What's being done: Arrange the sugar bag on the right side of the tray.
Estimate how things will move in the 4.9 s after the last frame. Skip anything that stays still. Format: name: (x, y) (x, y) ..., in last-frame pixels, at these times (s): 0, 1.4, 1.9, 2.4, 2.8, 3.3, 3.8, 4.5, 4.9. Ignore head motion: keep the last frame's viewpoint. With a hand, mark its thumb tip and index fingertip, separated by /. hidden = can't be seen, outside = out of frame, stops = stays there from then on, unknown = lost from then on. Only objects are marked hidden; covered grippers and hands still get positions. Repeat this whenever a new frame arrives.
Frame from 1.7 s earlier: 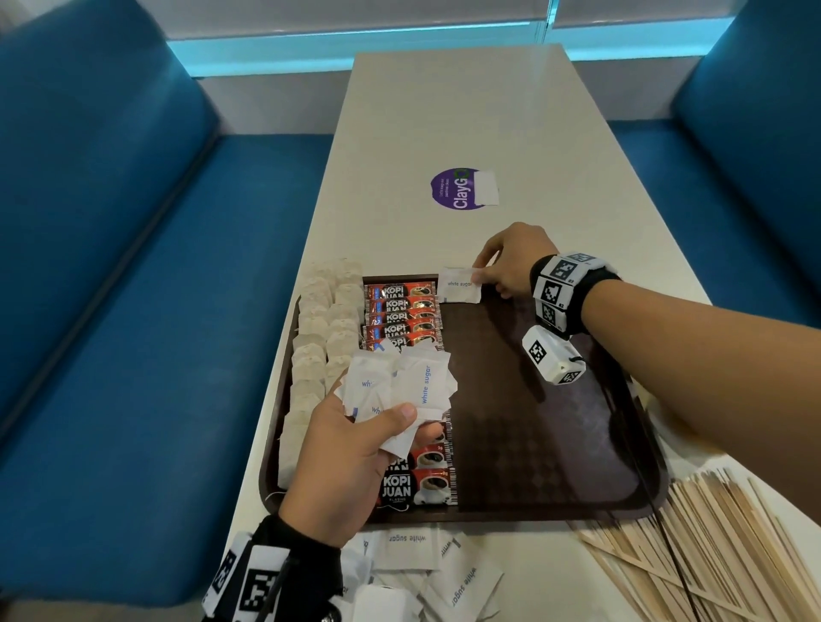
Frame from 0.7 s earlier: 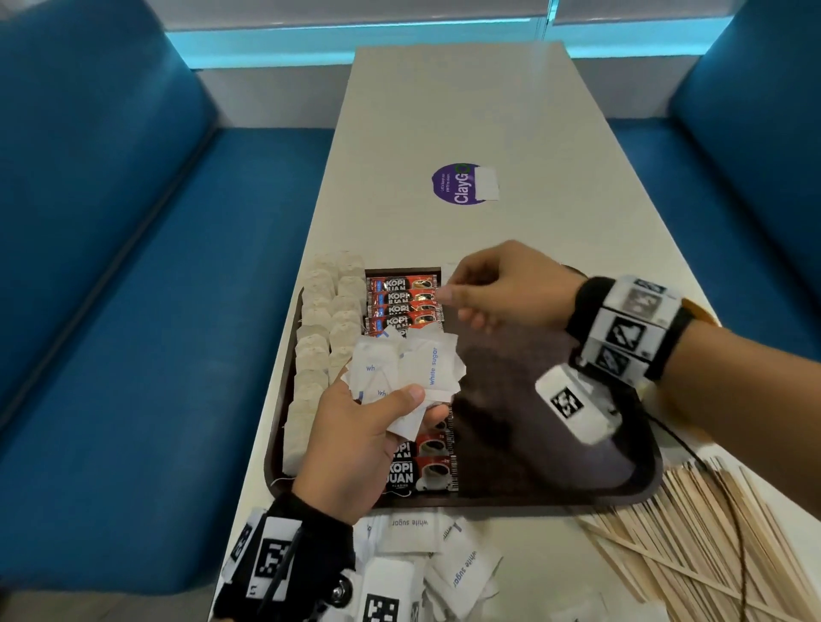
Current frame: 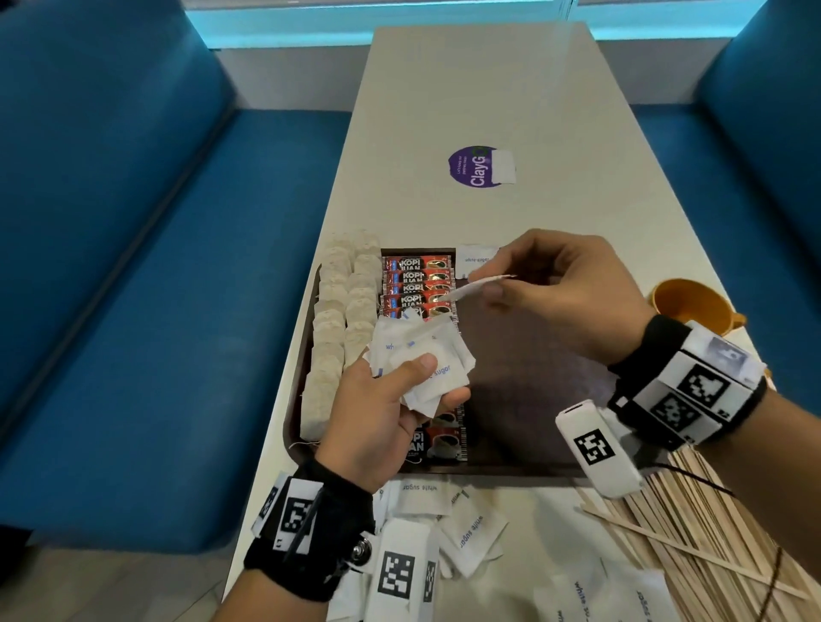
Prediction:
bunch of white sugar packets: (421, 359) (419, 369) (419, 368) (423, 366) (404, 358) (405, 361) (405, 359) (404, 366) (415, 367)
white sugar packet: (470, 287) (500, 323) (471, 354) (476, 343) (491, 258) (479, 272) stops
white sugar packet: hidden hidden hidden hidden hidden hidden hidden (485, 326) (480, 351)
left hand: (433, 359)/(433, 329) (432, 369)/(436, 338) (456, 368)/(457, 334) (456, 367)/(454, 337) (427, 356)/(425, 330) (428, 364)/(424, 335) (426, 358)/(424, 333) (440, 361)/(441, 341) (439, 346)/(445, 329)
right hand: (490, 290)/(492, 280) (496, 340)/(490, 317) (468, 369)/(475, 352) (481, 324)/(483, 324) (506, 245)/(510, 249) (486, 270)/(495, 266) (489, 252)/(508, 248) (491, 314)/(495, 309) (471, 331)/(459, 323)

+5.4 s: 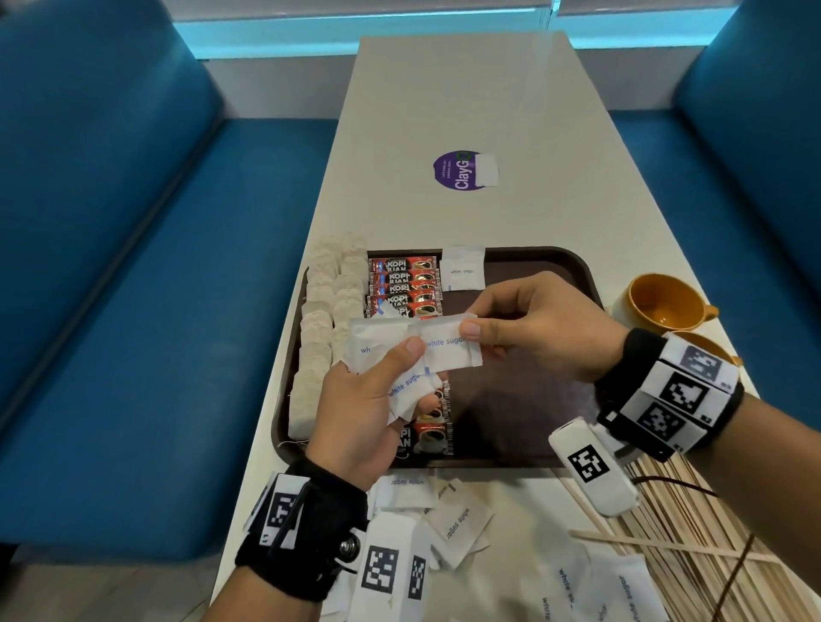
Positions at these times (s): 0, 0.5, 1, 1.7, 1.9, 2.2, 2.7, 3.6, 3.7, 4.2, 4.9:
white sugar packet: (449, 342) (474, 270) (463, 281) stops
white sugar packet: hidden hidden hidden hidden hidden (445, 348) (416, 386) (438, 359) (443, 354) (448, 334) (473, 297)
left hand: (418, 339)/(416, 323) (405, 356)/(405, 333) (409, 372)/(410, 340) (412, 362)/(413, 333) (417, 352)/(414, 321) (411, 342)/(414, 322) (404, 341)/(429, 337) (427, 359)/(431, 327) (417, 346)/(423, 322) (429, 352)/(421, 318) (418, 367)/(415, 344)
right hand: (466, 328)/(469, 335) (485, 263)/(493, 267) (471, 280)/(483, 277) (470, 260)/(478, 258) (436, 304)/(444, 306) (453, 357)/(456, 340) (423, 362)/(430, 356) (448, 355)/(449, 340) (451, 353)/(458, 344) (457, 341)/(466, 335) (486, 300)/(490, 300)

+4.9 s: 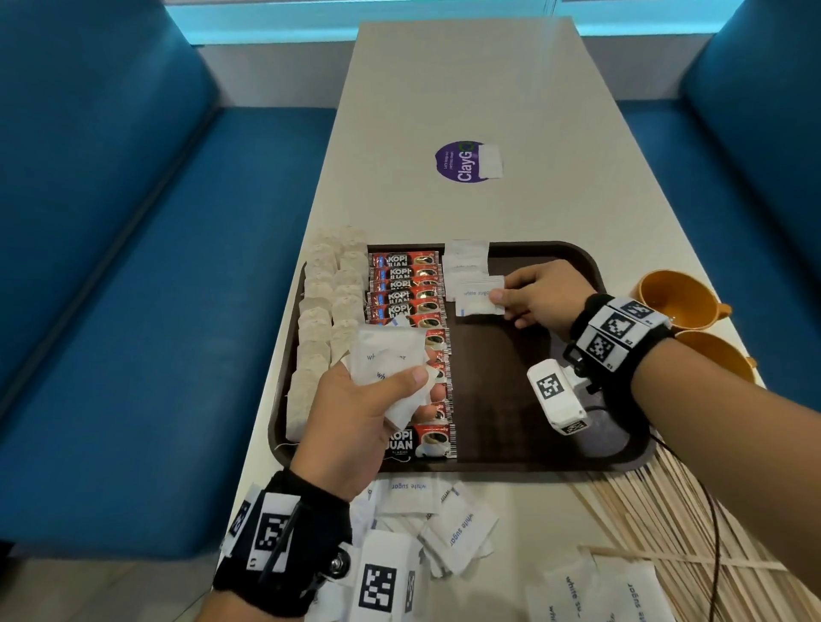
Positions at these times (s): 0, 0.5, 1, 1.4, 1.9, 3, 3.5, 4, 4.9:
bunch of white sugar packets: (390, 367) (393, 371) (392, 365) (405, 365) (409, 380) (408, 379) (393, 382) (395, 379) (401, 370)
white sugar packet: hidden hidden hidden hidden (468, 384) (483, 381) (490, 335) (477, 319) (462, 313)
left hand: (421, 368)/(417, 343) (418, 371)/(418, 344) (385, 372)/(401, 339) (424, 374)/(430, 335) (410, 357)/(430, 342) (451, 384)/(445, 342) (424, 386)/(420, 356) (421, 373)/(419, 346) (408, 378)/(417, 341)
right hand: (490, 297)/(495, 297) (478, 301)/(494, 293) (466, 285)/(481, 289) (436, 397)/(449, 337) (478, 365)/(462, 339) (481, 363)/(474, 336) (493, 318)/(492, 297) (482, 314)/(484, 299) (470, 289)/(485, 292)

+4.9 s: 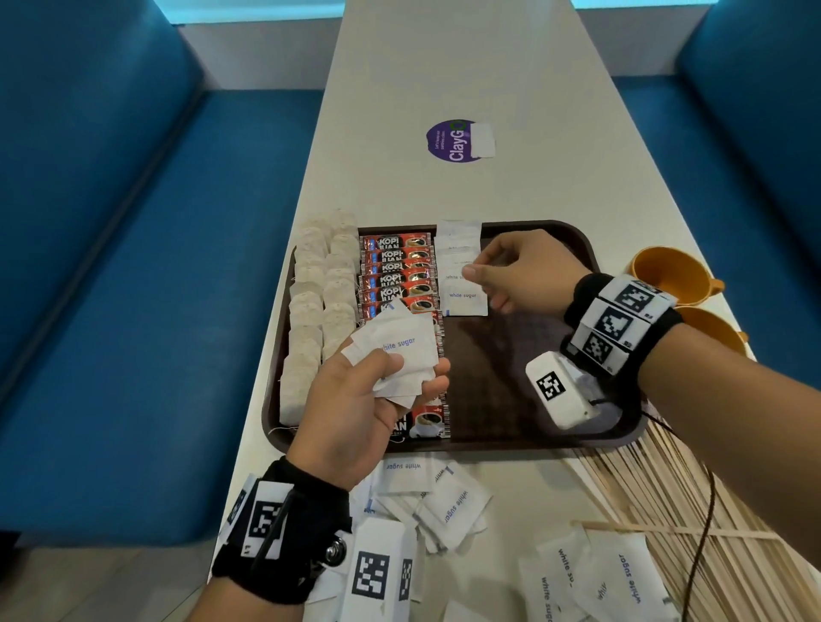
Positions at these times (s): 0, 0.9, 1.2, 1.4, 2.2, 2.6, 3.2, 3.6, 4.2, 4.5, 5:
bunch of white sugar packets: (393, 351) (400, 360) (402, 362) (395, 359) (396, 362) (385, 360) (375, 362) (376, 363) (375, 363) (386, 366) (393, 371)
white sugar packet: hidden (478, 298) (442, 339) (446, 347) (441, 343) (461, 309) (462, 314) (462, 314) (460, 298) stops
white sugar packet: hidden hidden hidden hidden hidden hidden hidden hidden hidden (393, 369) (449, 352)
left hand: (400, 359)/(408, 322) (409, 360)/(422, 327) (403, 334)/(425, 317) (423, 354)/(428, 320) (420, 355)/(421, 320) (415, 360)/(408, 322) (400, 362)/(392, 326) (402, 364)/(396, 327) (400, 360)/(395, 330) (384, 382)/(402, 333) (408, 347)/(422, 329)
right hand: (461, 269)/(477, 273) (478, 308)/(483, 296) (469, 362)/(467, 348) (462, 351)/(456, 338) (491, 345)/(456, 340) (481, 304)/(479, 300) (465, 310)/(481, 293) (464, 344)/(457, 299) (460, 320)/(454, 281) (448, 306)/(454, 294) (451, 361)/(461, 332)

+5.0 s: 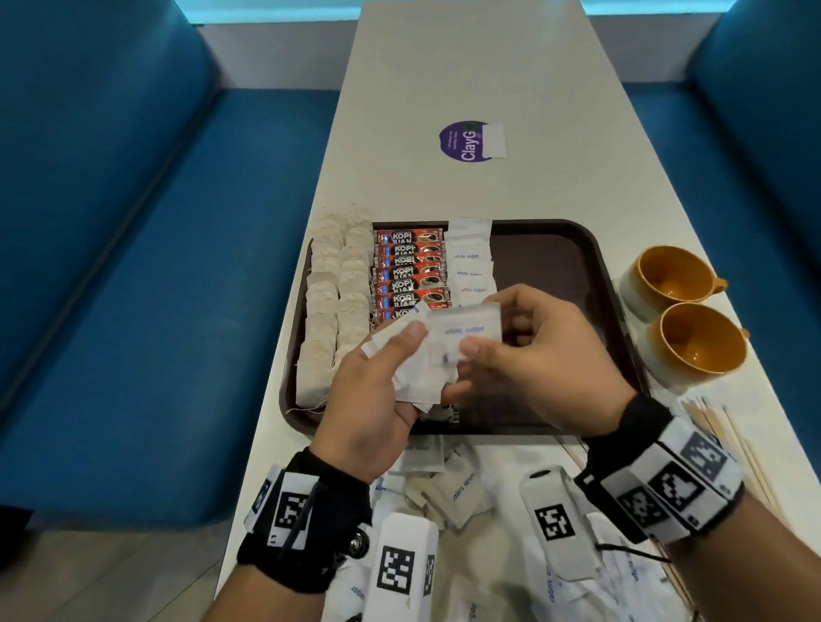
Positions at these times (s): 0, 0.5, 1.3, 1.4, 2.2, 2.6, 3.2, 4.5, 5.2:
bunch of white sugar packets: (408, 355) (415, 364) (396, 367) (397, 367) (399, 363) (412, 355) (423, 368) (410, 358) (391, 356)
white sugar packet: (464, 333) (483, 336) (477, 301) (476, 302) (475, 304) (467, 302) stops
white sugar packet: hidden hidden hidden hidden hidden (416, 340) (475, 309) (455, 352) (491, 311)
left hand: (424, 332)/(435, 317) (450, 350)/(449, 333) (403, 348)/(416, 333) (403, 346)/(416, 331) (408, 344)/(422, 330) (404, 359)/(428, 321) (399, 319)/(441, 325) (449, 356)/(442, 321) (406, 342)/(408, 323)
right hand: (463, 347)/(474, 319) (502, 338)/(481, 337) (482, 301)/(498, 293) (481, 304)/(498, 293) (475, 324)/(481, 297) (448, 290)/(457, 294) (480, 327)/(486, 312) (452, 359)/(453, 326) (502, 309)/(499, 282)

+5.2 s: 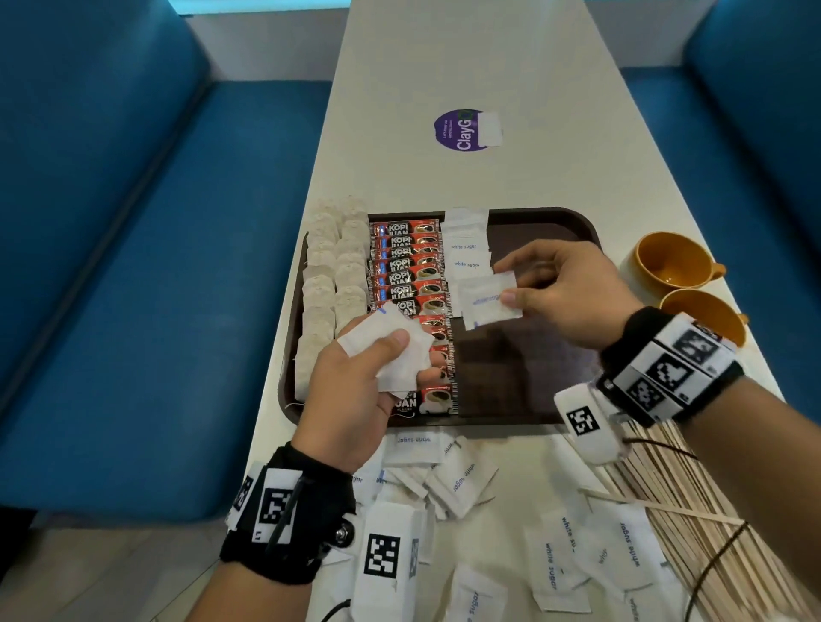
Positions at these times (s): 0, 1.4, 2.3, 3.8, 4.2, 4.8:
bunch of white sugar packets: (389, 348) (416, 349) (425, 378) (411, 364) (411, 355) (418, 351)
white sugar packet: (489, 300) (470, 309) (470, 309) (470, 309) (470, 309) hidden
white sugar packet: hidden (413, 336) (464, 353) (478, 327) (475, 329) hidden
left hand: (404, 334)/(405, 314) (412, 367)/(430, 322) (453, 353)/(447, 346) (412, 349)/(421, 330) (402, 371)/(421, 326) (439, 329)/(431, 316)
right hand: (500, 298)/(497, 272) (462, 308)/(467, 306) (458, 341)/(455, 298) (493, 327)/(501, 308) (495, 307)/(507, 296) (468, 327)/(475, 318)

